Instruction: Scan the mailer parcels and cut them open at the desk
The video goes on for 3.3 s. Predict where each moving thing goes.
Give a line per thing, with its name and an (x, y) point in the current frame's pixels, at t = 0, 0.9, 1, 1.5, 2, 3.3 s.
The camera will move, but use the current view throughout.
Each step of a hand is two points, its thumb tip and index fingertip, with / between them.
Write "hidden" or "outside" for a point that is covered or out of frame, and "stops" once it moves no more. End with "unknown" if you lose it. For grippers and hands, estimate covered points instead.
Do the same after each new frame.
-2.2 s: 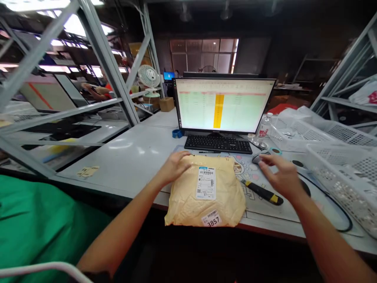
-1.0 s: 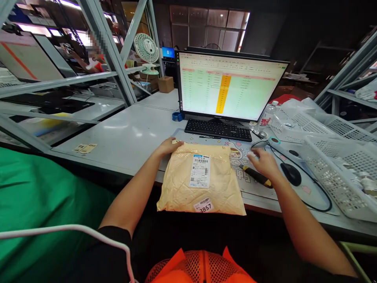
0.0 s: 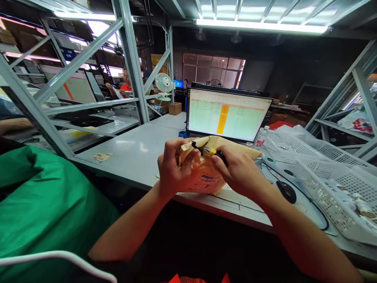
yellow mailer parcel with shipping label: (206, 167) (194, 166) (191, 165) (179, 178) (182, 182) (173, 182)
black and yellow utility knife: (217, 155) (248, 166) (258, 194) stops
left hand: (198, 151)/(188, 145) (173, 147)/(160, 144) (171, 150)/(157, 144) (189, 155)/(186, 154) (190, 156)/(188, 156) (188, 171)/(195, 167)
right hand: (211, 156)/(215, 159) (237, 164)/(236, 153) (213, 161)/(214, 144) (188, 172)/(181, 165) (186, 174)/(190, 181) (189, 197)/(189, 192)

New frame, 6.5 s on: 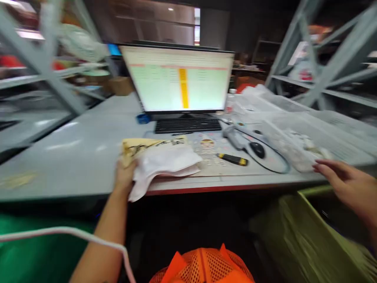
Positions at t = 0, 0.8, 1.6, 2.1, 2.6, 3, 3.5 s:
gray handheld barcode scanner: (234, 138) (234, 138) (233, 136) (232, 136) (229, 131) (215, 131) (214, 129)
white and yellow product pouch: (164, 160) (154, 162) (200, 147) (171, 160) (171, 164) (171, 163) (177, 161)
white and yellow product pouch: (144, 185) (153, 187) (111, 178) stops
left hand: (149, 153)/(147, 153) (123, 155)/(121, 162) (170, 151)/(165, 135) (147, 159)/(147, 162) (131, 162)/(135, 171) (153, 155)/(143, 146) (177, 167)/(168, 154)
right hand: (314, 168)/(311, 166) (185, 181)/(171, 173) (213, 130)/(213, 134) (232, 146)/(239, 142) (225, 138)/(229, 139) (214, 140)/(224, 138) (218, 139)/(225, 137)

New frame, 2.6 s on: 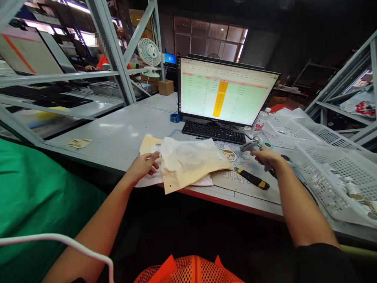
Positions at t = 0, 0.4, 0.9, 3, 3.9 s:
gray handheld barcode scanner: (254, 148) (241, 143) (241, 142) (254, 157) (264, 164)
white and yellow product pouch: (191, 163) (192, 162) (196, 162) (204, 164) (204, 164)
left hand: (162, 151)/(160, 160) (181, 150)/(174, 140) (196, 168)/(190, 153) (198, 172)/(199, 157) (197, 171)/(198, 157)
right hand: (249, 154)/(252, 156) (239, 153)/(249, 154) (244, 153)/(251, 152) (254, 163)/(264, 154) (230, 141)/(227, 135)

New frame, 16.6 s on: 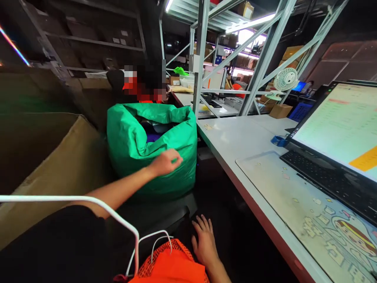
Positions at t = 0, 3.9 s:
left hand: (180, 158)/(178, 160) (275, 179)/(267, 184)
right hand: (194, 236)/(190, 221) outside

